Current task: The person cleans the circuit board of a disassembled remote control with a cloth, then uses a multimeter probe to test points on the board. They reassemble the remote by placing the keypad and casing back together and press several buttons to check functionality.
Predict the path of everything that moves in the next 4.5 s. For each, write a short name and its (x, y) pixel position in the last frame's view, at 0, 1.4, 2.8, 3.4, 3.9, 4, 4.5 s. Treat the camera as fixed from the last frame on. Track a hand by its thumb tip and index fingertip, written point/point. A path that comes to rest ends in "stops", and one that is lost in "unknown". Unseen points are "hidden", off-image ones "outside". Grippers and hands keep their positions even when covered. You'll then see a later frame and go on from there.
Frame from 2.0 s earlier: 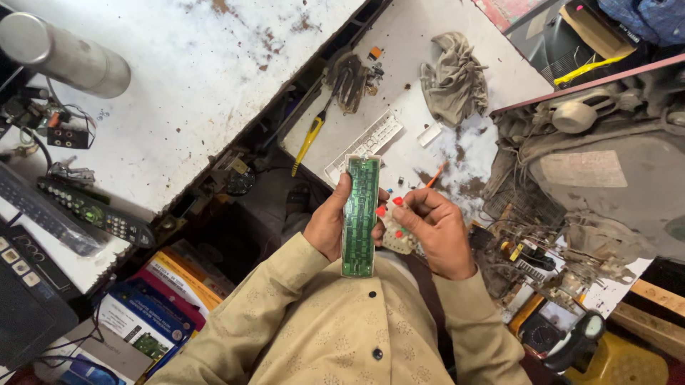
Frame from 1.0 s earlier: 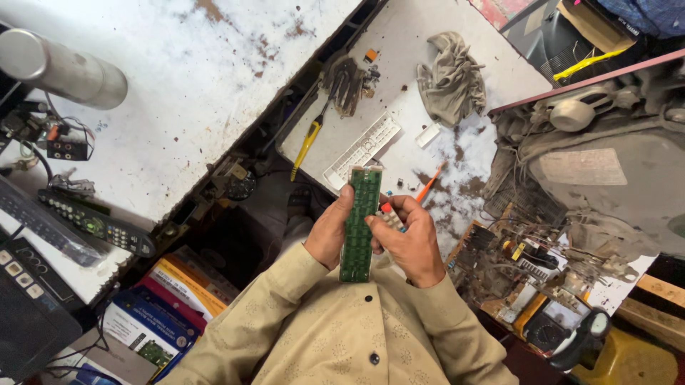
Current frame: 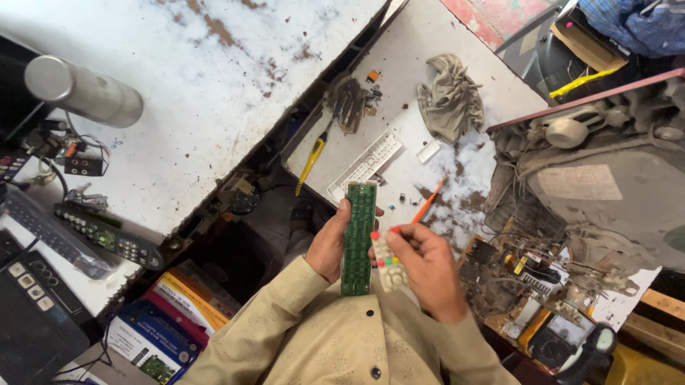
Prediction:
rubber keypad with coloured buttons: (390, 263) (366, 239) (359, 240) (356, 240) (354, 240) stops
right hand: (392, 238)/(384, 238) (372, 196)/(367, 187) (378, 199)/(362, 190) (373, 196)/(359, 190) (371, 201)/(352, 196) (369, 200)/(351, 195) (368, 198)/(350, 190)

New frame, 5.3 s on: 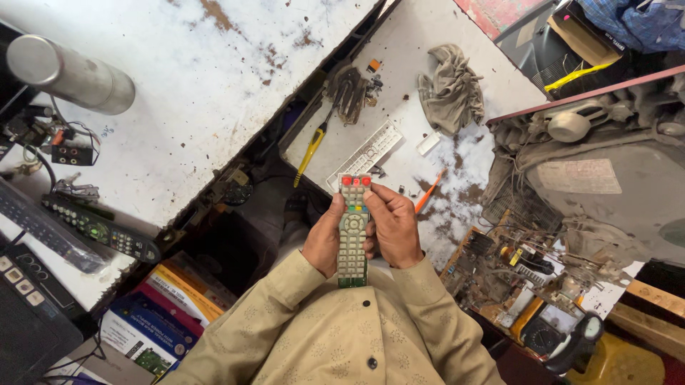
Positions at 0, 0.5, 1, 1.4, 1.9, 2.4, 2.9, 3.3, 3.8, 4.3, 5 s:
remote back shell with green circuit board: (353, 232) (355, 231) (354, 232) (352, 231) (305, 211) (286, 192) (301, 188) (310, 195) (332, 188) (342, 181) (345, 180)
rubber keypad with coloured buttons: (353, 228) (355, 226) (354, 227) (352, 227) (303, 205) (284, 186) (299, 182) (309, 190) (328, 183) (341, 177) hidden
white remote front casing: (365, 157) (365, 157) (365, 157) (365, 157) (363, 156) (372, 228) (384, 219) (393, 200) (351, 182) (341, 179) (350, 177)
left hand: (334, 195)/(369, 203) (335, 195)/(370, 204) (335, 194)/(372, 204) (332, 193)/(368, 203) (293, 185)/(316, 178) (281, 175)/(293, 156) (289, 169)/(311, 152) (287, 167)/(323, 160) (302, 156)/(347, 149) (305, 156)/(353, 150) (323, 158)/(354, 138)
right hand: (368, 194)/(352, 187) (359, 212)/(351, 194) (357, 213)/(349, 195) (356, 212)/(348, 195) (356, 130)/(405, 123) (370, 187)/(364, 170) (415, 209)/(370, 206) (420, 195)/(383, 185) (339, 205)/(358, 173) (330, 206)/(346, 173) (356, 203)/(356, 167)

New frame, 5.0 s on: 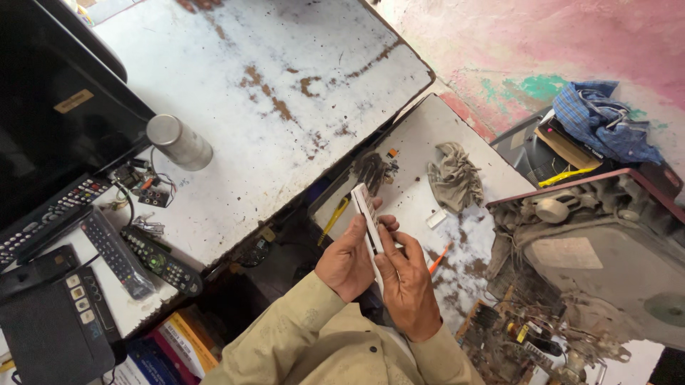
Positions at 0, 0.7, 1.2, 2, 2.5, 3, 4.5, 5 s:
remote back shell with green circuit board: (369, 236) (363, 244) (374, 247) (383, 249) (366, 237) (366, 215) (387, 273) (384, 293)
rubber keypad with coloured buttons: hidden hidden hidden (389, 244) (372, 231) hidden hidden hidden
white remote front casing: (375, 234) (370, 239) (381, 243) (390, 246) (373, 233) (369, 211) (393, 268) (389, 289)
left hand: (354, 217)/(378, 204) (333, 209)/(357, 195) (359, 214)/(369, 199) (360, 216)/(378, 198) (324, 197)/(373, 205) (356, 206)/(354, 187) (385, 279)/(385, 266) (381, 296)/(379, 291)
right hand: (378, 255)/(379, 227) (375, 290)/(395, 251) (393, 289)/(406, 256) (396, 299)/(405, 265) (390, 284)/(403, 267) (395, 251)/(404, 233) (397, 271)/(397, 251) (389, 282)/(392, 270)

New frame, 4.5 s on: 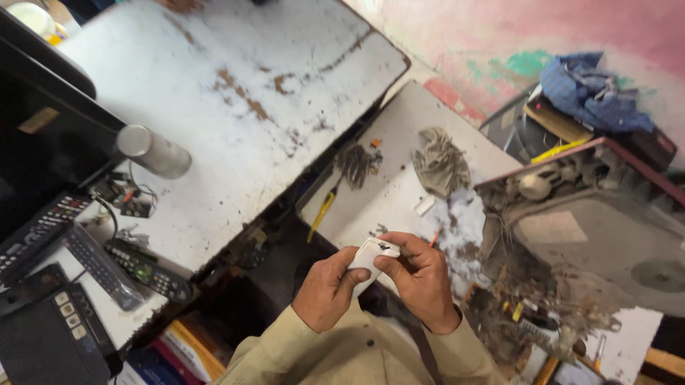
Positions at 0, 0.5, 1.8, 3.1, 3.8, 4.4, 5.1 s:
remote back shell with green circuit board: (369, 262) (369, 282) (358, 262) (361, 241) (355, 237) (359, 232) (364, 222)
white remote front casing: (374, 257) (373, 278) (358, 259) (361, 237) (355, 232) (359, 228) (364, 217)
left hand: (367, 269)/(367, 256) (366, 286)/(365, 281) (346, 267)/(347, 250) (354, 251)/(358, 231) (321, 241)/(315, 216) (319, 227)/(322, 221) (324, 219)/(330, 211)
right hand: (379, 259)/(378, 240) (373, 271)/(376, 259) (361, 270)/(359, 249) (406, 244)/(404, 213) (395, 243)/(398, 226) (392, 238)/(400, 212) (361, 229)/(370, 204)

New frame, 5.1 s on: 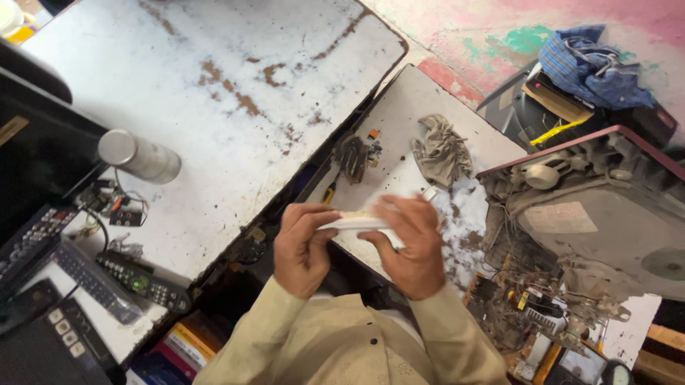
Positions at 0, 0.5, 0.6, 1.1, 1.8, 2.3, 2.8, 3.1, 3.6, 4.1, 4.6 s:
remote back shell with green circuit board: (370, 225) (368, 226) (374, 227) (371, 209) (368, 221) (389, 268) (394, 277) (394, 280) (394, 282) (391, 282) (387, 283)
rubber keypad with coloured buttons: hidden (369, 217) (374, 218) (371, 206) (368, 218) (390, 264) (393, 275) (395, 278) (394, 280) (392, 278) (387, 280)
white remote front casing: (370, 219) (368, 220) (374, 222) (373, 207) (368, 220) (390, 268) (394, 277) (394, 280) (394, 282) (391, 282) (387, 283)
left hand: (328, 223)/(335, 215) (328, 222)/(336, 215) (332, 232)/(339, 224) (334, 195)/(337, 167) (355, 190)/(358, 175) (388, 243)/(395, 223) (393, 254)/(398, 235) (395, 255)/(400, 238) (394, 257)/(398, 244) (377, 251)/(392, 235) (373, 249)/(390, 235)
right hand: (367, 231)/(376, 206) (392, 230)/(404, 213) (400, 239)/(416, 209) (384, 250)/(407, 214) (371, 272)/(384, 228) (414, 250)/(406, 230) (407, 252)/(401, 245) (406, 255)/(402, 248) (404, 259)/(398, 252) (408, 260)/(395, 247) (403, 263)/(392, 251)

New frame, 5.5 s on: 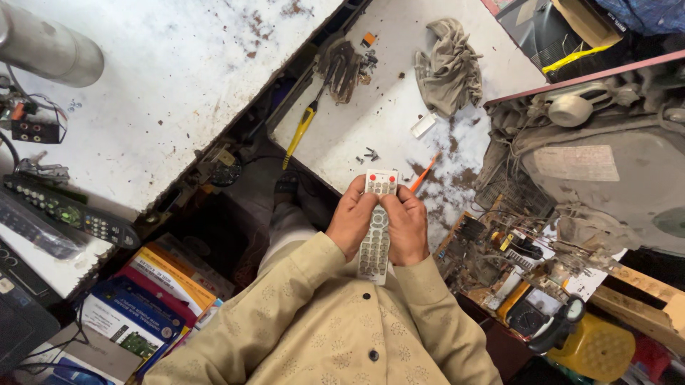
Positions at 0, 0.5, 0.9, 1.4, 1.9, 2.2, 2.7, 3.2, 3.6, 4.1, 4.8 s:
remote back shell with green circuit board: (377, 227) (379, 228) (374, 230) (369, 220) (351, 226) (358, 232) (363, 236) (357, 245) (355, 248) stops
white remote front casing: (377, 227) (379, 228) (374, 230) (371, 220) (357, 226) (363, 233) (370, 237) (366, 246) (361, 249) stops
left hand: (377, 193)/(387, 177) (379, 196)/(388, 184) (373, 197)/(382, 185) (355, 180)/(375, 168) (362, 197)/(370, 154) (369, 222)/(381, 162) (376, 231)/(388, 168) (365, 223)/(376, 181) (359, 227)/(372, 185) (351, 251)/(354, 181) (353, 250)/(359, 179)
right hand: (385, 195)/(375, 189) (387, 200)/(377, 194) (380, 196)/(370, 193) (385, 208)/(375, 191) (359, 237)/(358, 215) (378, 210)/(380, 178) (384, 201)/(370, 180) (374, 218)/(360, 193) (360, 247)/(357, 196) (354, 263)/(352, 207) (363, 219)/(365, 182)

